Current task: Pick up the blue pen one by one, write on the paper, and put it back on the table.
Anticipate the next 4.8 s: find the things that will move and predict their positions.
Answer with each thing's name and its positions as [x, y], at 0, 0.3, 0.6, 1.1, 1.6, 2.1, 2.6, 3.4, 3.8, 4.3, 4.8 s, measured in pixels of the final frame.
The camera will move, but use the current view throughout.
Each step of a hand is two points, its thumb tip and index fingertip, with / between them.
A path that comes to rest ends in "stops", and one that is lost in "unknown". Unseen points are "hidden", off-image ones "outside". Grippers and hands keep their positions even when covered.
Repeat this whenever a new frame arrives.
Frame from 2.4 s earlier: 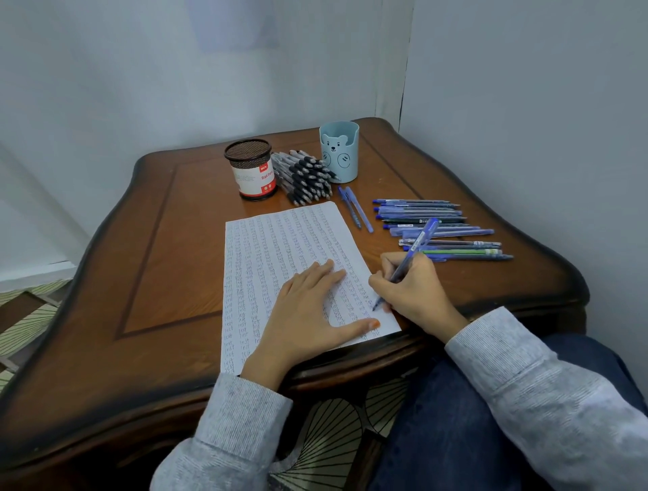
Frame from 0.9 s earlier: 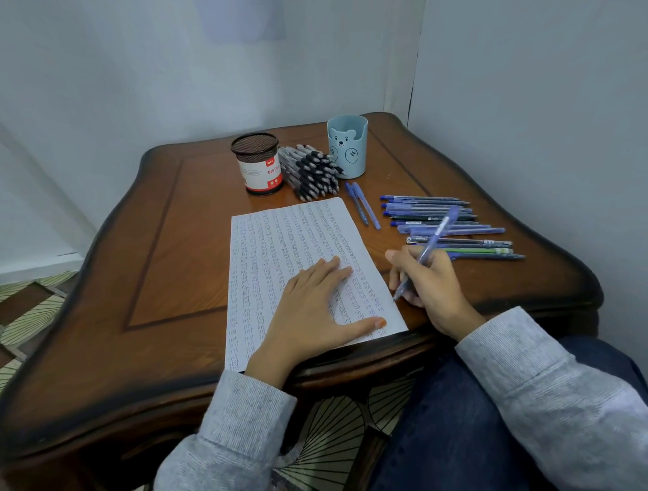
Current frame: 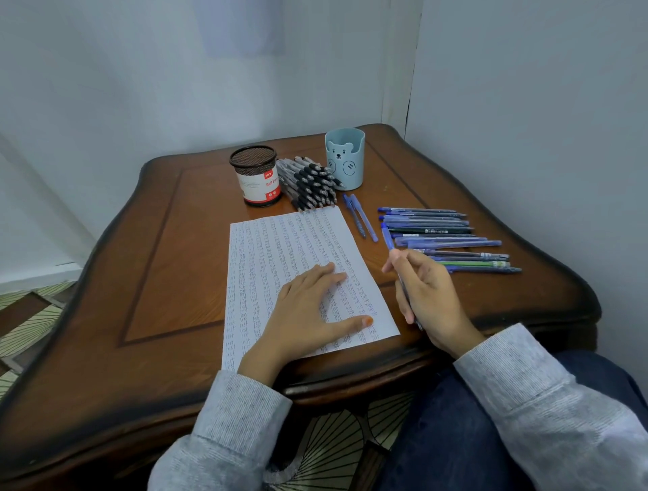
blue retractable pen: [401, 275] [392, 254] [384, 209] [367, 214] stops
blue retractable pen: [416, 210] [416, 210] [416, 210] [416, 210] [414, 211] [404, 181] [391, 206] [411, 267] [415, 267] [410, 271] [410, 271]
left hand: [370, 318]/[350, 269] [364, 309]/[348, 267] [362, 303]/[350, 270] [361, 302]/[348, 269] [362, 303]/[349, 269] [360, 302]/[348, 270] [360, 304]/[346, 271] [373, 328]/[349, 269] stops
right hand: [394, 248]/[382, 272] [395, 252]/[374, 242] [381, 213]/[383, 207] [389, 196]/[386, 197] [404, 212]/[405, 212] [382, 188]/[387, 197] [367, 175]/[358, 222] [369, 250]/[387, 289] [373, 262]/[396, 290] [379, 277]/[391, 298] [381, 276]/[396, 292]

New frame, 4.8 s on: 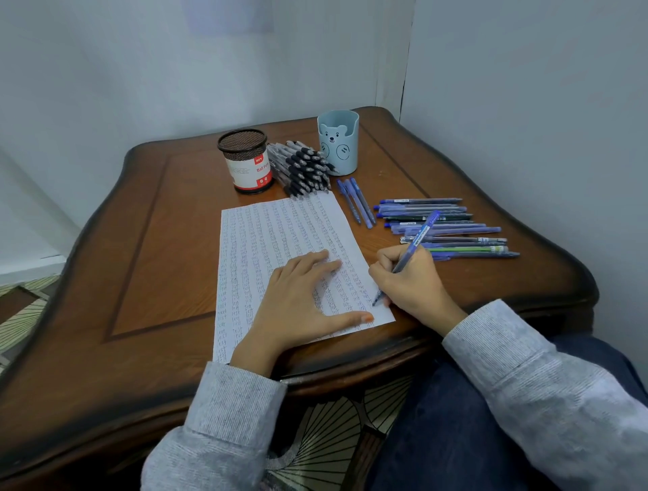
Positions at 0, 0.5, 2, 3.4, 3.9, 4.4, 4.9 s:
blue retractable pen: [407, 257] [412, 256] [391, 227] [363, 200] stops
blue retractable pen: [420, 200] [420, 200] [420, 200] [412, 191] [386, 178] [414, 225] [409, 258]
left hand: [371, 317]/[345, 258] [370, 317]/[345, 258] [363, 297]/[344, 256] [358, 292]/[339, 252] [358, 294]/[338, 254] [365, 306]/[339, 254] [362, 306]/[338, 253]
right hand: [377, 264]/[393, 280] [378, 264]/[394, 283] [382, 237]/[371, 221] [397, 190]/[395, 189] [358, 162]/[371, 204] [404, 192]/[360, 246] [351, 262]/[384, 287]

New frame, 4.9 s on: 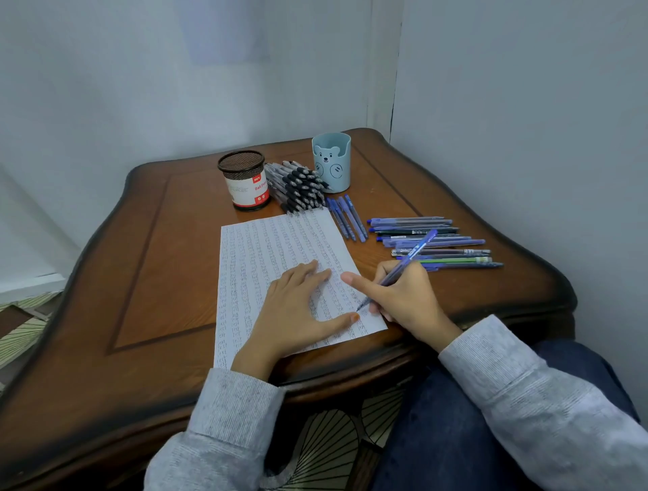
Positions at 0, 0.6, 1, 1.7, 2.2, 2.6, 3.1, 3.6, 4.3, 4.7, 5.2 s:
blue retractable pen: [399, 268] [402, 271] [402, 271] [402, 271] [402, 269] [391, 265] [376, 251] [360, 210] [357, 216] stops
blue retractable pen: [408, 220] [408, 220] [408, 220] [408, 220] [408, 220] [408, 220] [408, 220] [406, 220] [404, 220] [404, 220] [385, 194]
left hand: [356, 315]/[333, 266] [361, 324]/[333, 265] [362, 324]/[333, 265] [361, 323]/[333, 267] [361, 325]/[334, 267] [360, 322]/[333, 264] [339, 292]/[328, 266] stops
right hand: [345, 273]/[376, 296] [370, 282]/[388, 296] [369, 285]/[388, 296] [370, 284]/[388, 296] [372, 282]/[389, 294] [371, 250]/[372, 250] [366, 248]/[357, 252] [353, 207]/[355, 202] [392, 222]/[389, 215] [391, 226]/[385, 216] [360, 161]/[385, 206]

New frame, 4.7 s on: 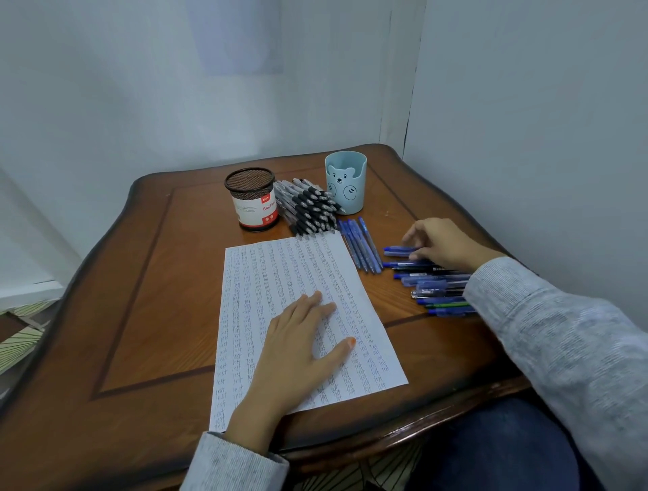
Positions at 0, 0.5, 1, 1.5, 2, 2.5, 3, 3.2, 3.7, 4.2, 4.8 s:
blue retractable pen: [422, 249] [411, 231] [437, 285] [439, 312] [427, 316] [424, 317] [426, 317] [426, 315] [437, 310] [413, 300] [382, 255]
left hand: [351, 338]/[339, 297] [355, 337]/[338, 301] [378, 370]/[352, 305] [375, 371]/[352, 305] [377, 371]/[352, 304] [376, 371]/[353, 305] [375, 371]/[352, 305] [375, 371]/[352, 305] [375, 371]/[352, 305] [375, 370]/[352, 304] [366, 350]/[347, 301]
right hand: [408, 256]/[402, 244] [384, 194]/[410, 244] [429, 238]/[377, 263] [379, 308]/[406, 337] [388, 330]/[408, 351] [390, 333]/[409, 350] [390, 333]/[413, 348] [390, 331]/[413, 348] [389, 323]/[409, 343] [394, 300]/[388, 280] [380, 273]/[379, 252]

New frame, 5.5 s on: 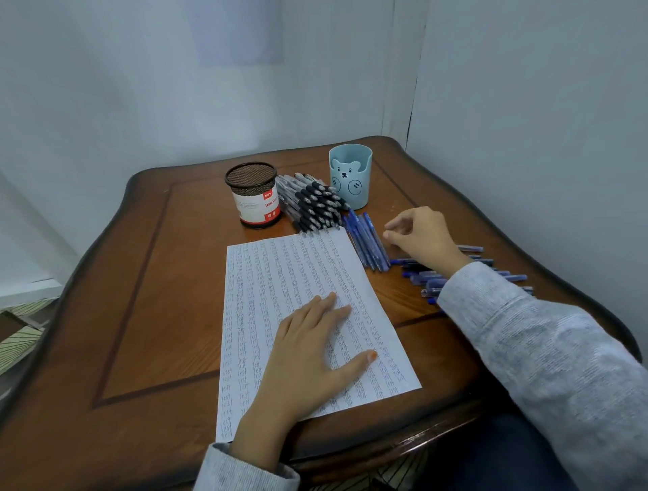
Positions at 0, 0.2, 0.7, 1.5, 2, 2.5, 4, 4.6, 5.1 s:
translucent pale blue pen: [438, 245] [436, 245] [400, 251] [459, 332] [453, 308] [448, 326] [447, 325] [465, 314] [430, 314]
translucent pale blue pen cap: [405, 243] [404, 243] [356, 251] [338, 312] [358, 335] [360, 334] [361, 334] [358, 326] [361, 323]
left hand: [373, 353]/[354, 298] [373, 353]/[354, 297] [362, 328]/[344, 287] [337, 316]/[338, 312] [362, 342]/[355, 334] [362, 341]/[358, 334] [364, 342]/[357, 334] [359, 334]/[358, 328] [356, 329]/[360, 322]
right hand: [384, 230]/[384, 226] [406, 240]/[408, 231] [364, 256]/[360, 249] [428, 291]/[397, 275] [395, 318]/[407, 334] [409, 332]/[438, 354] [408, 337]/[432, 354] [418, 291]/[422, 331] [406, 308]/[399, 314]

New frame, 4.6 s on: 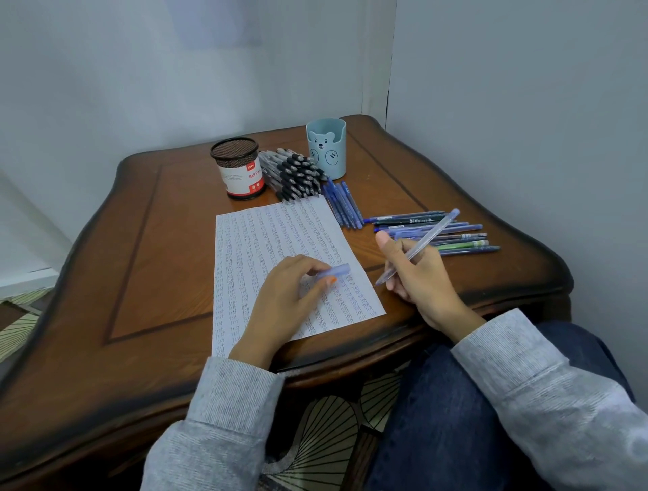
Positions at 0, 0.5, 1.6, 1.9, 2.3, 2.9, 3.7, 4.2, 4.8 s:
translucent pale blue pen: [418, 247] [390, 251] [393, 246] [406, 223] [382, 191] [361, 184] [360, 201] stops
translucent pale blue pen cap: [333, 271] [335, 268] [355, 264] [404, 261] [385, 224] [375, 220] [363, 215] [363, 215] hidden
blue retractable pen: [404, 217] [404, 217] [404, 217] [404, 217] [404, 217] [404, 217] [404, 217] [403, 215] [375, 184]
white paper sheet with handwriting: [289, 268] [289, 268] [289, 268] [285, 272] [283, 271] [283, 271] [283, 271] [286, 271] [295, 304]
left hand: [333, 275]/[332, 271] [329, 269]/[333, 265] [338, 267]/[338, 262] [322, 250]/[322, 264] [329, 248]/[325, 242] [313, 243]/[308, 226] [311, 244]/[305, 222] [319, 250]/[311, 229] [325, 278]/[315, 252]
right hand: [380, 232]/[385, 267] [370, 247]/[366, 255] [379, 239]/[367, 253] [391, 220]/[378, 232] [375, 211]/[371, 210] [357, 186]/[351, 179] [373, 180]/[355, 175] [397, 212]/[388, 209] [337, 183]/[360, 206]

